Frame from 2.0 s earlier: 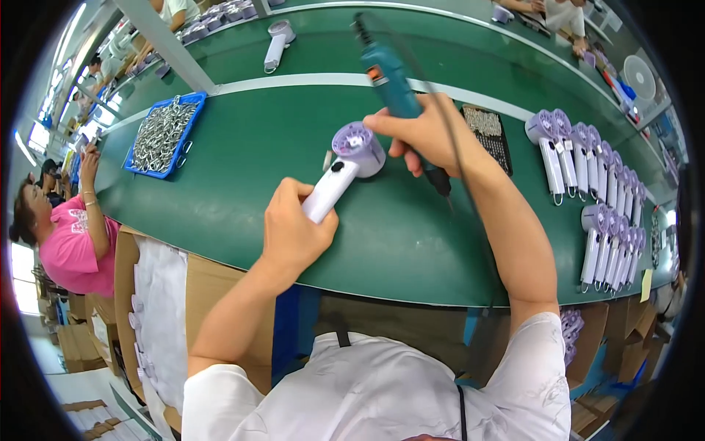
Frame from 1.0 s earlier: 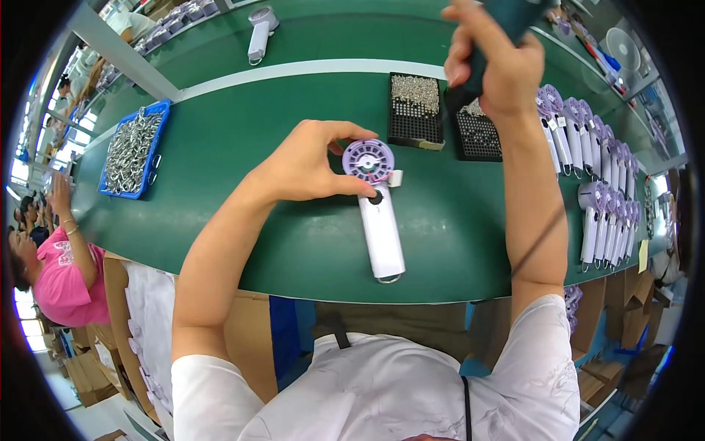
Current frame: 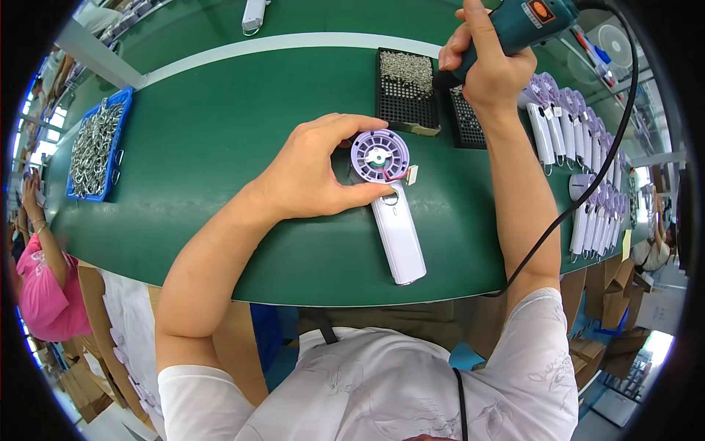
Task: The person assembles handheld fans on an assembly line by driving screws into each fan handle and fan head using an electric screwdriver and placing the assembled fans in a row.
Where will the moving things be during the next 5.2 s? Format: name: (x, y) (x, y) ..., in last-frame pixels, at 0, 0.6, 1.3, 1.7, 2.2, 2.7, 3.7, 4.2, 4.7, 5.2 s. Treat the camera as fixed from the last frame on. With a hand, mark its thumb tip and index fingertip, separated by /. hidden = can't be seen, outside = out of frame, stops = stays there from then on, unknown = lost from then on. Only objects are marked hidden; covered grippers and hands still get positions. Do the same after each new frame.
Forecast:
teal electric screwdriver: (509, 31) (499, 28) (524, 57) (510, 53) (451, 63) (518, 74) (579, 109) (567, 91) (608, 153) (577, 150)
white and purple handheld fan: (390, 198) (389, 199) (391, 200) (391, 201) (388, 202) (386, 200) hidden hidden (415, 216) (418, 218)
right hand: outside/(463, 19) (454, 2)/(451, 25) (574, 63)/(538, 77) (461, 2)/(424, 23) (339, 85)/(349, 92) (434, 73)/(408, 72) (557, 76)/(545, 78) (535, 63)/(530, 72) (606, 111)/(585, 101) (547, 100)/(523, 94)

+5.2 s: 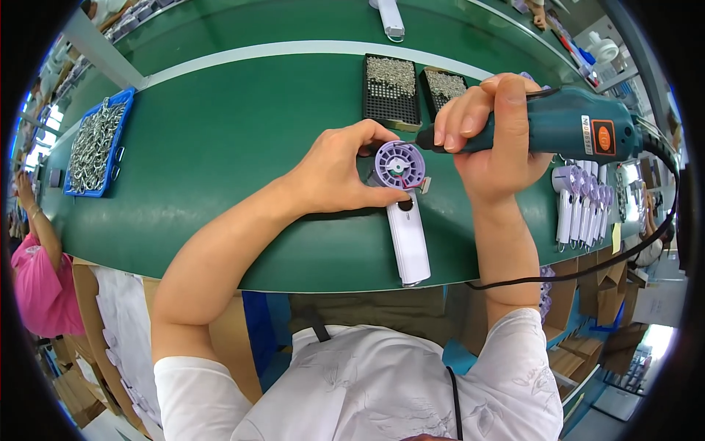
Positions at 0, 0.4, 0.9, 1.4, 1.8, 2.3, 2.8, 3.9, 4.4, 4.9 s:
teal electric screwdriver: (540, 122) (475, 74) (506, 40) (486, 40) (481, 41) (477, 38) (521, 51) (452, 65) (395, 168) (449, 216)
white and purple handheld fan: (404, 206) (404, 206) (403, 205) (396, 199) (396, 202) (394, 197) (391, 193) (386, 190) (378, 198) (463, 201)
left hand: (399, 198)/(392, 143) (399, 198)/(390, 141) (400, 198)/(390, 143) (390, 193)/(381, 138) (389, 193)/(382, 140) (388, 188)/(378, 136) (384, 185)/(371, 135) (378, 181)/(367, 135) (367, 173)/(359, 131) (366, 165)/(369, 118)
right hand: (508, 83)/(488, 80) (409, 63)/(413, 69) (459, 29)/(435, 36) (454, 17)/(446, 24) (446, 14)/(441, 39) (437, 16)/(434, 25) (506, 20)/(481, 37) (387, 102)/(402, 110) (396, 201)/(418, 166) (466, 239)/(478, 227)

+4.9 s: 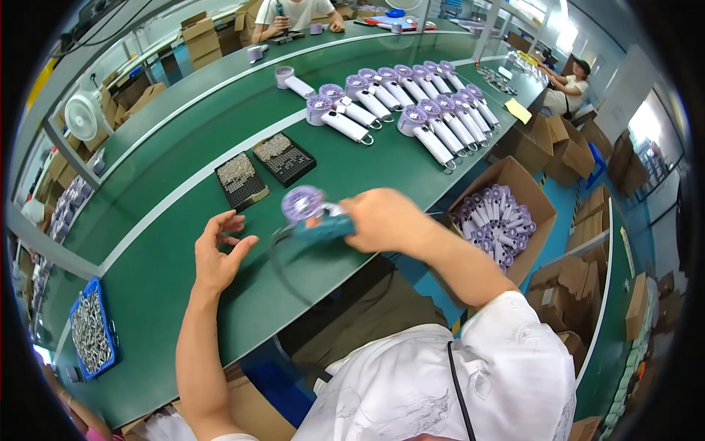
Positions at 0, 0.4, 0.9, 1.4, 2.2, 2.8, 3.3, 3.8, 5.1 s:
teal electric screwdriver: (331, 228) (410, 156) (342, 89) (319, 127) (314, 163) (310, 160) (323, 133) (308, 161) (333, 129)
white and purple handheld fan: (332, 212) (407, 143) (405, 152) stops
white and purple handheld fan: (295, 84) (295, 84) (295, 84) (295, 84) (313, 86) (305, 90) (210, 108) (214, 180) (186, 201)
left hand: (254, 240)/(236, 211) (261, 242)/(244, 219) (259, 238)/(244, 223) (230, 234)/(228, 233) (325, 68)/(323, 65) (331, 76)/(329, 74) (243, 85)/(239, 78) (260, 180)/(246, 166) (202, 191)/(214, 199)
right hand: (356, 233)/(358, 218) (416, 169)/(425, 160) (335, 94)/(333, 75) (292, 152)/(296, 153) (307, 180)/(313, 170) (312, 170)/(313, 162) (299, 156)/(306, 155) (284, 198)/(285, 162) (305, 147)/(308, 154)

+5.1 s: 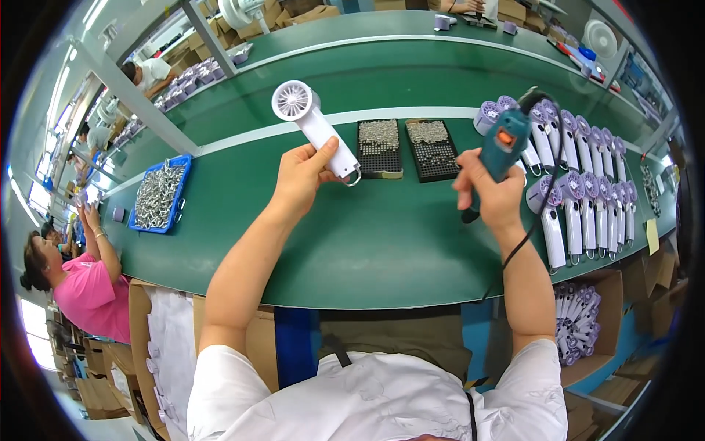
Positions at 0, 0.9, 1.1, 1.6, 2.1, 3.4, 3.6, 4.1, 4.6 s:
teal electric screwdriver: (499, 154) (415, 77) (412, 78) (413, 79) hidden (392, 104) (376, 112) (372, 124) (378, 136)
white and purple handheld fan: (316, 129) (331, 154) (332, 154) (333, 155) (334, 155) (331, 155) (331, 154) (332, 155) (337, 151)
left hand: (336, 138)/(344, 150) (352, 163)/(355, 178) (352, 164)/(353, 178) (352, 166)/(353, 178) (354, 166)/(354, 178) (348, 160)/(353, 177) (349, 160)/(352, 178) (349, 160)/(354, 178) (356, 160)/(358, 174)
right hand: (463, 157)/(462, 163) (386, 70)/(386, 77) stops

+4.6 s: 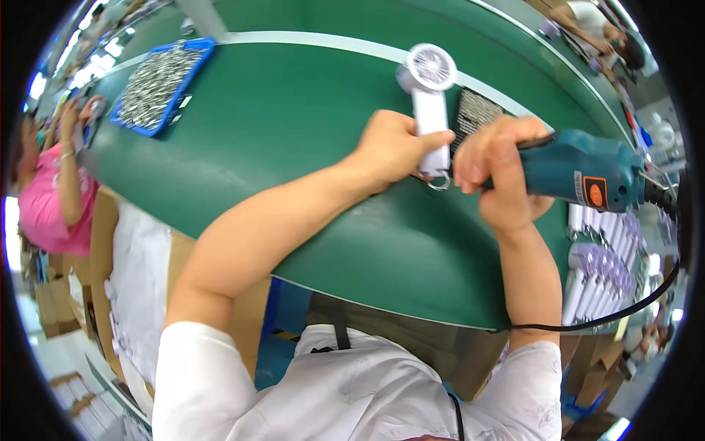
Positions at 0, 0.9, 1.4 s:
teal electric screwdriver: (556, 169) (601, 116) (543, 178)
white and purple handheld fan: (431, 111) (369, 181) (404, 225)
left hand: (452, 135)/(440, 148) (347, 207)/(350, 178) (390, 219)/(401, 169)
right hand: (486, 139)/(501, 137) (576, 92)/(554, 93) (548, 98)/(538, 135)

